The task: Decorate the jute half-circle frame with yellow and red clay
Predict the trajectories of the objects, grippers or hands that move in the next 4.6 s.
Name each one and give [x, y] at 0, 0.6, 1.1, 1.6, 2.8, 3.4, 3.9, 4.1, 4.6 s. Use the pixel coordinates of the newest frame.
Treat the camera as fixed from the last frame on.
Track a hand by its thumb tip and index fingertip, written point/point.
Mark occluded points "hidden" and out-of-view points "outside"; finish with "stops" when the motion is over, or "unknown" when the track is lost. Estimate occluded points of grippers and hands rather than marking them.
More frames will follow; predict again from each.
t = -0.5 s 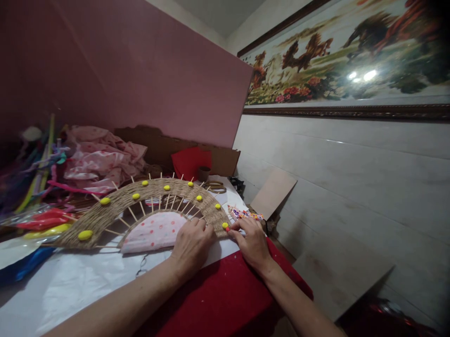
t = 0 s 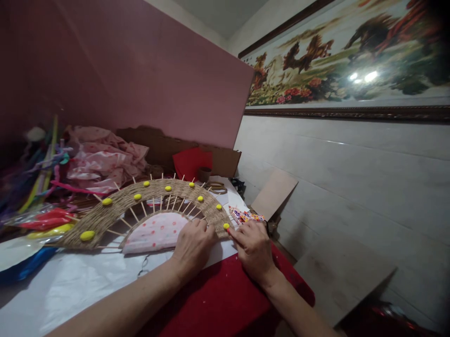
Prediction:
small red clay piece: hidden hidden hidden hidden hidden hidden hidden [221, 231] [233, 219]
left hand: [210, 235]/[211, 236] [209, 236]/[211, 236] [210, 236]/[211, 235] [209, 235]/[211, 235] [208, 235]/[210, 236] [208, 231]/[214, 212] [215, 232]/[219, 232] stops
right hand: [234, 235]/[226, 230] [233, 238]/[226, 232] [232, 234]/[228, 232] [232, 234]/[226, 231] [230, 233]/[224, 225] [221, 232]/[216, 226] [218, 230]/[217, 230] [219, 231]/[219, 232] [230, 220]/[231, 222]

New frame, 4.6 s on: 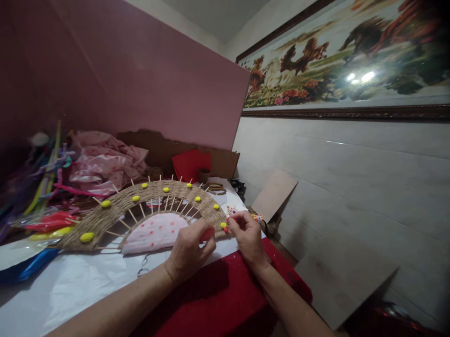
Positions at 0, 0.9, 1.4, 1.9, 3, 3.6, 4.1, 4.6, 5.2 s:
small red clay piece: [230, 219] [218, 233] [227, 224] [229, 219] [230, 214] [232, 213] [231, 216] [229, 225] [232, 221]
red clay lump: [207, 235] [209, 238] [195, 226] hidden hidden hidden hidden hidden hidden
left hand: [209, 234]/[214, 234] [216, 233]/[215, 236] [204, 224]/[207, 224] [211, 230]/[209, 239] [213, 230]/[208, 240] [207, 223]/[208, 228] [208, 224]/[210, 228] [210, 231]/[210, 231] [210, 229]/[209, 231]
right hand: [227, 220]/[228, 222] [218, 233]/[217, 234] [229, 224]/[227, 223] [228, 219]/[228, 222] [235, 213]/[232, 215] [230, 210]/[230, 214] [231, 217]/[230, 217] [231, 225]/[231, 226] [232, 222]/[231, 221]

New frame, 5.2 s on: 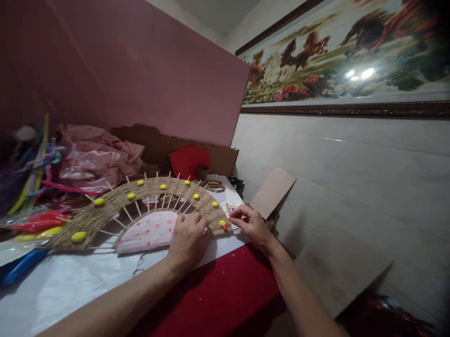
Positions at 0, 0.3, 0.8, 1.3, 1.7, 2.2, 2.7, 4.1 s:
small red clay piece: [231, 219] [221, 228] [218, 229] [226, 218] [230, 215] [232, 210] [229, 215] [232, 212]
left hand: [208, 227]/[207, 229] [219, 230]/[216, 229] [215, 232]/[214, 237] [210, 233]/[215, 234] [210, 229]/[212, 238] [212, 228]/[215, 234] [212, 227]/[213, 236] [210, 223]/[209, 234]
right hand: [230, 220]/[230, 218] [222, 228]/[222, 227] [218, 232]/[219, 231] [225, 218]/[227, 219] [230, 216]/[228, 212] [235, 209]/[231, 211] [227, 217]/[225, 213] [230, 215]/[231, 210]

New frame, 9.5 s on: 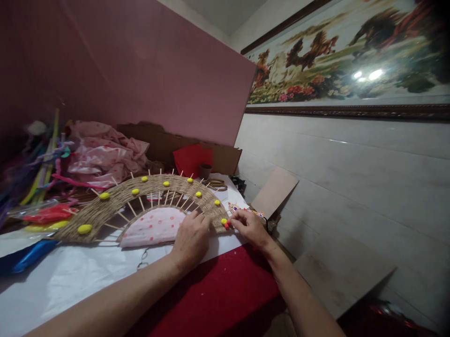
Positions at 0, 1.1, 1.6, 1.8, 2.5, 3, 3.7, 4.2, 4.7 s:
left hand: [205, 226]/[210, 229] [206, 226]/[211, 229] [205, 226]/[211, 229] [206, 225]/[210, 229] [206, 226]/[210, 229] [206, 226]/[210, 229] [206, 226]/[210, 230] [205, 225]/[211, 228] [213, 225]/[219, 219]
right hand: [231, 220]/[231, 225] [226, 217]/[233, 222] [228, 218]/[234, 220] [227, 218]/[234, 219] [226, 221]/[233, 219] [230, 215]/[236, 218] [229, 217]/[235, 217] [230, 216]/[236, 217] [228, 217]/[230, 222]

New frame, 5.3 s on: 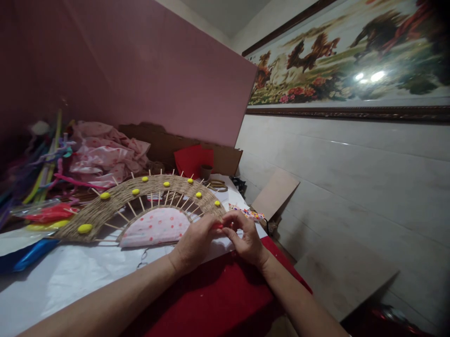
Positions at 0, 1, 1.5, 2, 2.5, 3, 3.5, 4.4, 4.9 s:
red clay lump: [217, 227] [214, 228] [212, 226] [213, 230] [209, 230] [209, 231] [208, 231] hidden hidden
small red clay piece: hidden hidden [222, 226] [222, 228] [229, 216] [221, 225] [230, 217] [226, 218] [225, 221]
left hand: [218, 227]/[222, 227] [216, 231]/[218, 232] [219, 226]/[219, 228] [217, 231]/[222, 231] [220, 227]/[216, 232] [217, 224]/[219, 230] [217, 228]/[215, 234] [216, 227]/[220, 231] [217, 225]/[221, 228]
right hand: [223, 229]/[222, 224] [222, 231]/[223, 231] [223, 230]/[220, 224] [224, 228]/[223, 231] [232, 213]/[232, 213] [222, 224]/[224, 223] [232, 213]/[230, 211] [230, 216]/[225, 218] [224, 224]/[221, 218]

